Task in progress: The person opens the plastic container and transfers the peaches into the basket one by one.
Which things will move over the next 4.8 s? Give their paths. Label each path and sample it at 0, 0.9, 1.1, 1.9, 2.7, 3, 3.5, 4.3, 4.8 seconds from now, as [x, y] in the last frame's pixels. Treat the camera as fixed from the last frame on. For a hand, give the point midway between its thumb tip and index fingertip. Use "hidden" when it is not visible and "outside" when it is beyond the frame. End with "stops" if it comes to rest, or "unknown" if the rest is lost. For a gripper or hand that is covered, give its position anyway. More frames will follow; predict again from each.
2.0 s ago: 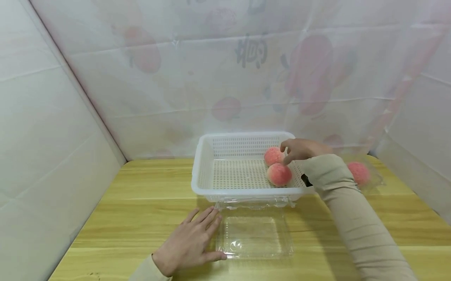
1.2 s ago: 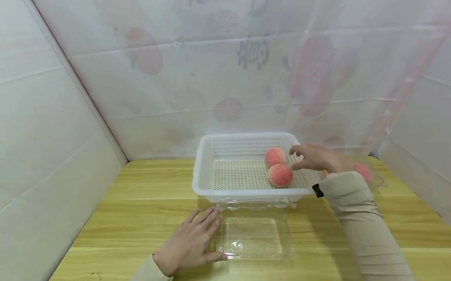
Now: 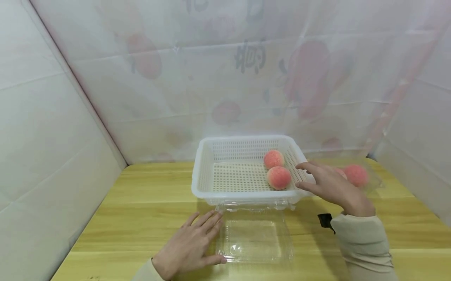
clear plastic clamshell container: [254, 233] [252, 236] [252, 236] [222, 237] [168, 226] [167, 214] [168, 201] [169, 195] [169, 194]
left hand: [231, 242] [229, 254] [227, 254] [200, 257] [150, 252] [147, 241] [149, 223] [152, 211] [154, 210]

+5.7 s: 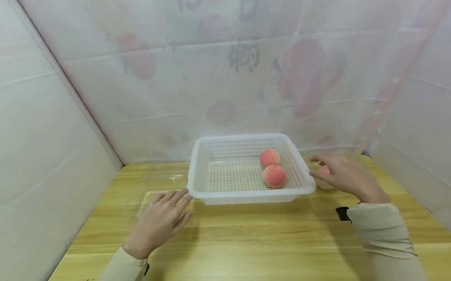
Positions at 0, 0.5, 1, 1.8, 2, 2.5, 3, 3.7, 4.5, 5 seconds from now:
left hand: [198, 205] [224, 207] [246, 215] [287, 229] [297, 230] [321, 228] [344, 223] [363, 219] [354, 212] [349, 195]
right hand: [316, 168] [323, 167] [324, 166] [332, 169] [336, 168] [342, 169] [349, 171] [357, 176] [362, 180] [364, 179]

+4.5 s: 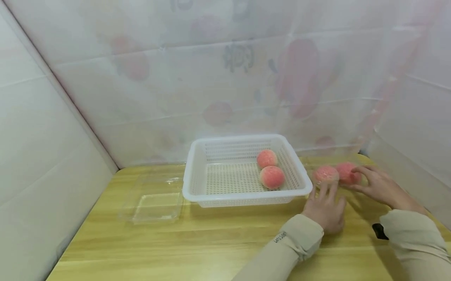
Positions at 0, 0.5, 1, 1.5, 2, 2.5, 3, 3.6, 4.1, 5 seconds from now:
clear plastic clamshell container: [338, 174] [337, 174] [337, 174] [337, 175] [338, 179] stops
pink peach: [348, 173] [347, 173] [347, 173] [348, 175] [350, 179] [350, 183] stops
left hand: [352, 212] [347, 195] [344, 195] [344, 197] [340, 194] [340, 191] [342, 187] [344, 181] stops
right hand: [359, 179] [361, 179] [363, 179] [365, 181] [369, 185] [362, 189] [368, 194] [366, 188] [366, 190] [378, 193]

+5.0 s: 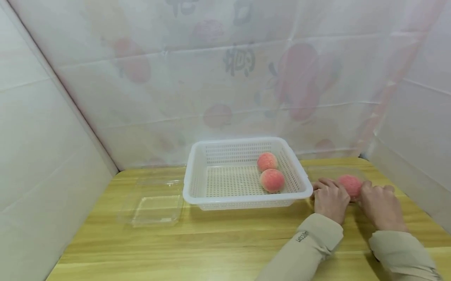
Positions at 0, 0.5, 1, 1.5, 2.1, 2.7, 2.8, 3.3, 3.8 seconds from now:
left hand: [342, 183] [343, 185] [344, 185] [349, 189] [348, 186] [355, 182] [354, 181] [351, 183] [327, 188]
right hand: [379, 197] [377, 193] [376, 197] [378, 196] [381, 191] [384, 170] [383, 167] [374, 165] [363, 168]

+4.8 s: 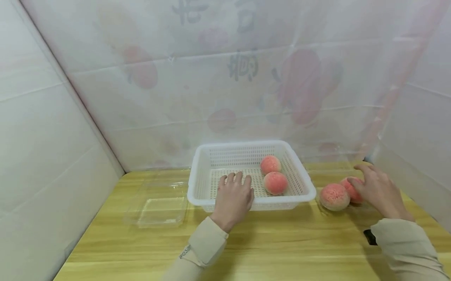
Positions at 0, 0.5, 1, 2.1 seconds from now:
left hand: [257, 186] [225, 188] [207, 190] unknown

